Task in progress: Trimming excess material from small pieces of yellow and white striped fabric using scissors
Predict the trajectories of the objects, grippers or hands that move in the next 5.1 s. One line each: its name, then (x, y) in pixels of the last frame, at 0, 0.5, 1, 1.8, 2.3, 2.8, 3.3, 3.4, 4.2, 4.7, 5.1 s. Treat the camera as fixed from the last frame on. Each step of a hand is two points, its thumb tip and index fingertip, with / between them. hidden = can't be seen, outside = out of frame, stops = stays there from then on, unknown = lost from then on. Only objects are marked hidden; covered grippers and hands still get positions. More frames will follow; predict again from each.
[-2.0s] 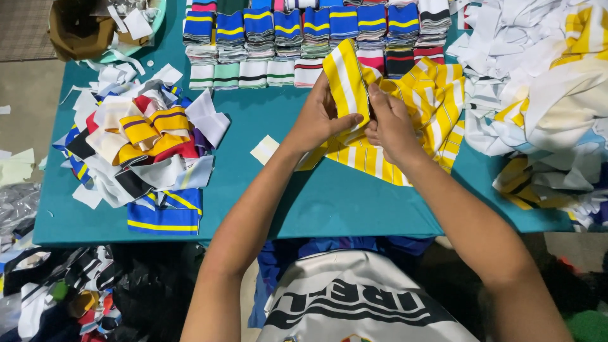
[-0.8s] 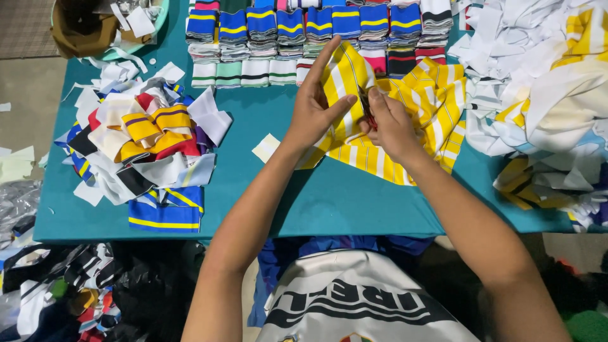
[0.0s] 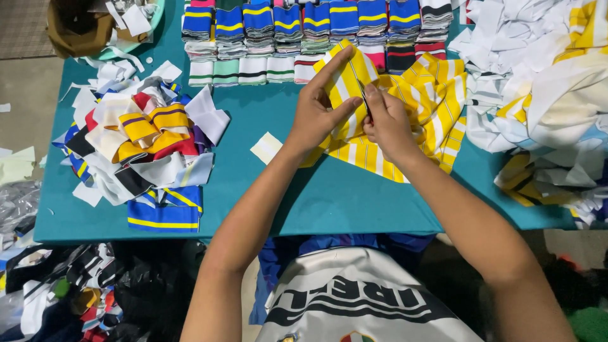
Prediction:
small thread snip scissors: (367, 103) (366, 104) (367, 102) (372, 102) (375, 102) (375, 101) (377, 101) (377, 101) (374, 92) (364, 95) (365, 96)
long yellow strip with white stripe: (343, 85) (344, 87) (345, 87) (351, 93) (354, 95) (355, 97) (357, 100) (357, 99) (352, 92) (342, 93) (345, 95)
left hand: (361, 98)/(350, 54) (362, 103)/(353, 53) (363, 104)/(354, 52) (370, 111)/(361, 55) (371, 116)/(364, 57) (371, 119)/(366, 59) (374, 124)/(369, 60) (372, 124)/(368, 61) (368, 104)/(362, 58) (354, 93)/(359, 70) (358, 100)/(363, 71)
right hand: (366, 88)/(361, 107) (368, 88)/(369, 107) (369, 86)/(368, 106) (374, 82)/(362, 92) (376, 81)/(364, 86) (378, 79)/(365, 85) (380, 78)/(371, 92) (380, 77)/(369, 90) (378, 80)/(373, 101) (367, 87)/(363, 111) (367, 87)/(367, 108)

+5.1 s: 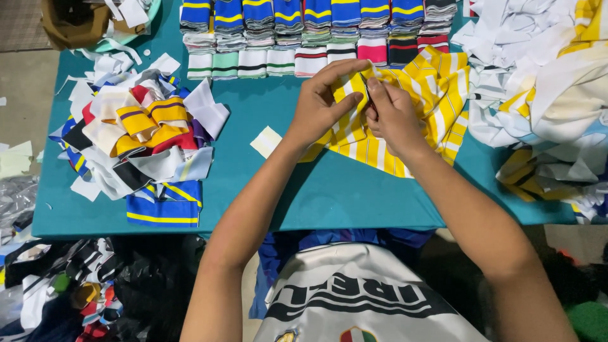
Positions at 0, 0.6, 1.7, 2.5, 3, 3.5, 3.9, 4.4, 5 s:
small thread snip scissors: (368, 90) (368, 90) (377, 77) (431, 101) (443, 76) (390, 79) (409, 73) (426, 63) (388, 86)
yellow and white striped fabric piece: (424, 119) (424, 118) (389, 133) (386, 138) (389, 131) (393, 144) (390, 136) (390, 123) (383, 124)
long yellow strip with white stripe: (347, 88) (347, 89) (343, 89) (324, 86) (338, 91) (322, 91) (369, 94) (349, 94) (181, 145)
left hand: (360, 93)/(366, 64) (362, 97)/(366, 64) (355, 89)/(347, 45) (215, 42)/(197, 36) (252, 39)/(238, 21) (391, 119)/(403, 97) (358, 105)/(369, 78) (323, 97)/(333, 90) (155, 65)/(144, 55)
right hand: (369, 81)/(369, 102) (371, 81)/(373, 101) (381, 73)/(369, 90) (419, 129)/(441, 112) (428, 99)/(427, 78) (378, 103)/(372, 98) (392, 90)/(390, 84) (399, 68)/(397, 67) (370, 93)/(375, 89)

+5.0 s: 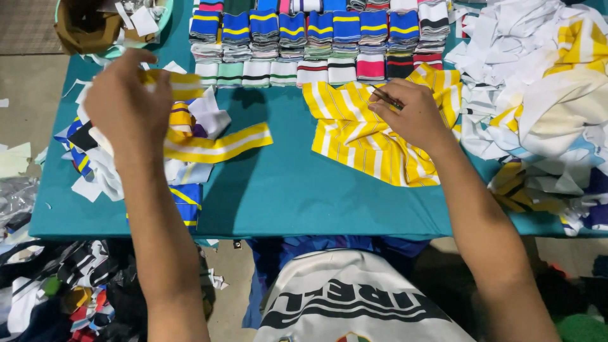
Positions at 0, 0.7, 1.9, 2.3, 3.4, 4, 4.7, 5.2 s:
small thread snip scissors: (388, 99) (388, 121) (381, 117) (413, 125) (454, 69) (456, 92) (423, 120) (443, 94)
yellow and white striped fabric piece: (382, 135) (396, 153) (387, 152) (374, 155) (363, 135) (363, 127) (351, 108) (360, 102)
long yellow strip with white stripe: (190, 147) (163, 138) stops
left hand: (166, 71)/(156, 61) (357, 161)/(364, 125) (365, 158)/(358, 136) (327, 140)/(326, 127) (294, 101)/(286, 97) (273, 89)/(267, 86) (358, 149)/(365, 141) (311, 116)/(317, 91)
right hand: (371, 105)/(375, 101) (380, 134)/(372, 131) (365, 136)/(372, 133) (398, 151)/(392, 145) (423, 80)/(432, 80) (439, 94)/(430, 92) (406, 122)/(400, 123) (419, 110)/(418, 97)

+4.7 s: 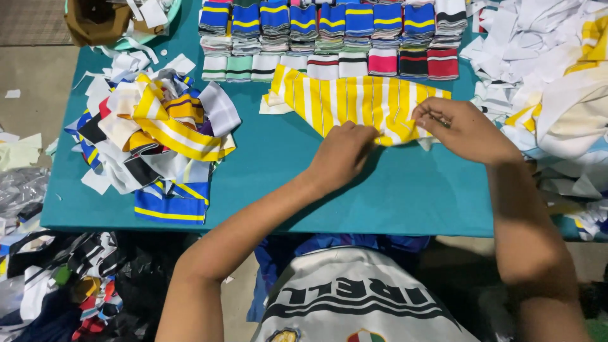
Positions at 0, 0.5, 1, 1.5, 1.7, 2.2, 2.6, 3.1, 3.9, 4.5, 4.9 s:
small thread snip scissors: (437, 118) (460, 91) (539, 40) (477, 34) (506, 15) (517, 45) (447, 78) (375, 110) (401, 93) (405, 89) (380, 88)
yellow and white striped fabric piece: (363, 105) (372, 98) (395, 86) (366, 96) (380, 85) (372, 83) (365, 92) (386, 80) (373, 80) (371, 79) (381, 74)
left hand: (369, 146)/(377, 138) (321, 112)/(329, 87) (280, 100)/(290, 93) (334, 128)/(324, 127) (306, 91)/(305, 93) (307, 129)/(303, 126) (304, 122)/(281, 126) (313, 83)/(308, 66) (332, 92)/(339, 85) (325, 93)/(329, 71) (344, 81)/(352, 65)
right hand: (419, 120)/(413, 120) (434, 108)/(433, 94) (506, 45)/(506, 35) (457, 51)/(451, 40) (481, 38)/(477, 19) (488, 66)/(484, 49) (434, 80)/(434, 81) (375, 118)/(375, 116) (395, 86)/(389, 85) (400, 101)/(402, 70) (383, 98)/(375, 76)

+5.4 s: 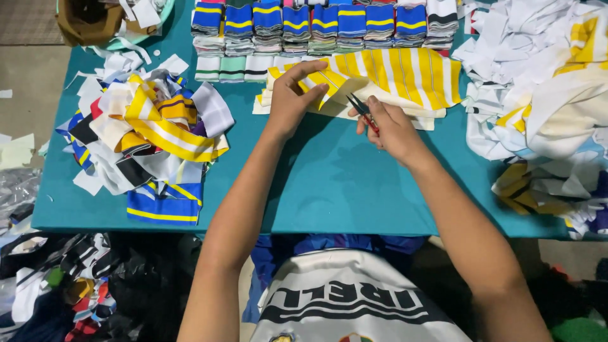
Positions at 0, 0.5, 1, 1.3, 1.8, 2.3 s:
small thread snip scissors: (363, 111) (353, 110) (354, 107) (353, 104) stops
left hand: (326, 83)/(326, 64) (337, 96)/(335, 71) (347, 105)/(352, 75) (348, 104)/(351, 74) (345, 106)/(350, 74) (346, 104)/(347, 68)
right hand: (372, 97)/(350, 115) (360, 102)/(346, 118) (360, 104)/(354, 131) stops

